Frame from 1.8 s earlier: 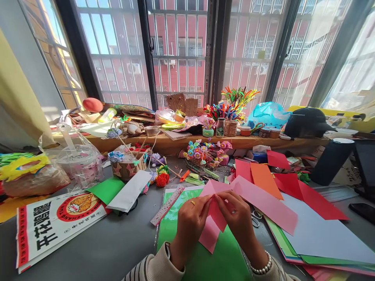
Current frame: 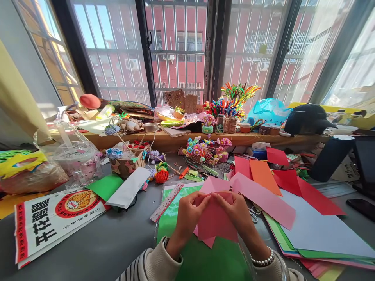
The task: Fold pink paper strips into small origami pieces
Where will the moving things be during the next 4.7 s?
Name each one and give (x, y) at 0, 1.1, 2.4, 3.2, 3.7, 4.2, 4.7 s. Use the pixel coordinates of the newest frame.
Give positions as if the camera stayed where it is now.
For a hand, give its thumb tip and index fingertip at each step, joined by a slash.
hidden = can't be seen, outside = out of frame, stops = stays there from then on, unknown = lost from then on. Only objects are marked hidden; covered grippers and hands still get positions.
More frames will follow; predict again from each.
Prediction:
small pink paper piece: (216, 218) (215, 215) (215, 216) (213, 211) (212, 208) (207, 194) (212, 203)
left hand: (209, 197)/(211, 200) (208, 195)/(209, 198) (209, 197)/(210, 196) (208, 195)/(208, 196) (207, 195)/(208, 196) (193, 185)/(206, 194) (209, 197)/(213, 199)
right hand: (216, 193)/(211, 197) (216, 194)/(215, 202) (217, 192)/(215, 200) (216, 192)/(213, 200) (216, 192)/(213, 199) (203, 207)/(204, 188) (217, 194)/(214, 196)

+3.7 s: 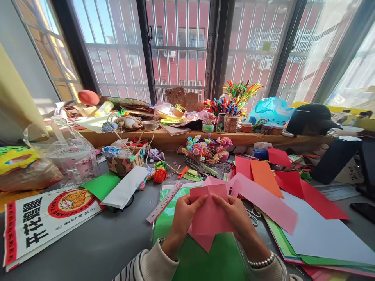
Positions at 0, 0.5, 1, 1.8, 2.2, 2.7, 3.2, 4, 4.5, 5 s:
small pink paper piece: (211, 212) (206, 196) (211, 205) (206, 197) (209, 193) (206, 193) (206, 193) (210, 198) (212, 202) (210, 211)
left hand: (206, 197)/(207, 198) (191, 187)/(205, 196) (208, 199)/(212, 202) (202, 199)/(205, 198) (197, 197)/(201, 196) (193, 194)/(197, 192) (189, 190)/(192, 191) (213, 209)/(203, 182) (205, 202)/(203, 183) (204, 198)/(207, 195)
right hand: (215, 195)/(212, 201) (202, 210)/(202, 190) (217, 197)/(213, 199) (216, 200)/(208, 197) (222, 196)/(216, 192) (226, 193)/(221, 188) (227, 188)/(222, 188) (215, 198)/(218, 205) (220, 194)/(220, 204) (217, 199)/(214, 199)

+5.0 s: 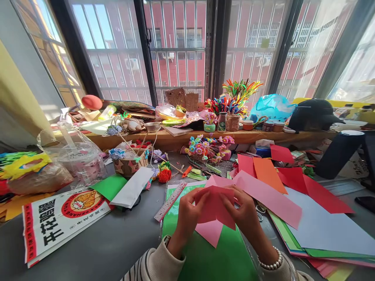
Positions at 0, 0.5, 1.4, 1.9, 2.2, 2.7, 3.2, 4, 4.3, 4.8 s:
small pink paper piece: (216, 207) (217, 200) (219, 204) (219, 219) (219, 220) (217, 214) (217, 219) stops
left hand: (209, 194)/(212, 191) (212, 199)/(215, 197) (211, 199)/(213, 198) (212, 195)/(213, 198) (211, 196)/(213, 198) (212, 197)/(213, 200) (212, 197)/(212, 201) (211, 196)/(211, 199) (209, 196)/(207, 203) (211, 197)/(210, 202)

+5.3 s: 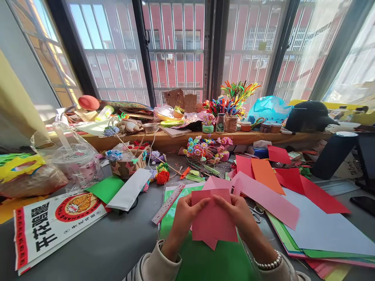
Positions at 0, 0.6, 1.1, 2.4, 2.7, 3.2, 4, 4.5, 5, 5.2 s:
small pink paper piece: (213, 216) (212, 216) (212, 209) (212, 208) (211, 209) (211, 208) (211, 204) (211, 203) (210, 201) (212, 199)

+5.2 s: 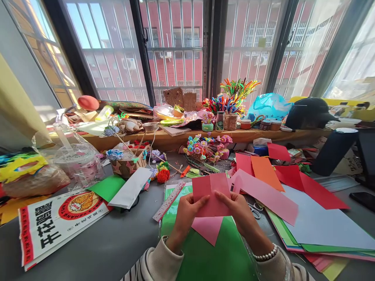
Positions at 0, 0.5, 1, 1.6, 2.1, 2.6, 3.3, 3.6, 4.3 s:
small pink paper piece: (212, 196) (210, 193) (210, 194) (210, 193) (210, 192) (212, 194) (211, 190) (208, 188) (217, 186)
left hand: (208, 197)/(209, 197) (208, 196)/(208, 194) (208, 198)/(209, 199) (208, 197)/(210, 196) (208, 196)/(210, 195) (208, 197)/(209, 194) (208, 197)/(209, 195) (206, 196)/(208, 195) (201, 191)/(203, 194)

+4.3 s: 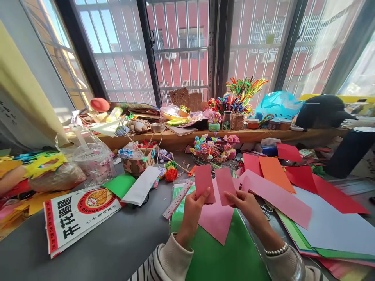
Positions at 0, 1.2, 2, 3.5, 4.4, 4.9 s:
small pink paper piece: (226, 186) (218, 196) (214, 196) (227, 218) (226, 218) (221, 208)
pink paper half strip: (204, 183) (217, 225) stops
left hand: (210, 190)/(212, 193) (210, 190)/(211, 194) (217, 198)/(210, 190) (222, 204)/(223, 210) (222, 203)/(223, 211) (216, 196)/(216, 201)
right hand: (225, 193)/(225, 201) (225, 195)/(222, 190) (219, 200)/(214, 193) (220, 197)/(219, 203) (218, 196)/(219, 201) (218, 197)/(218, 204)

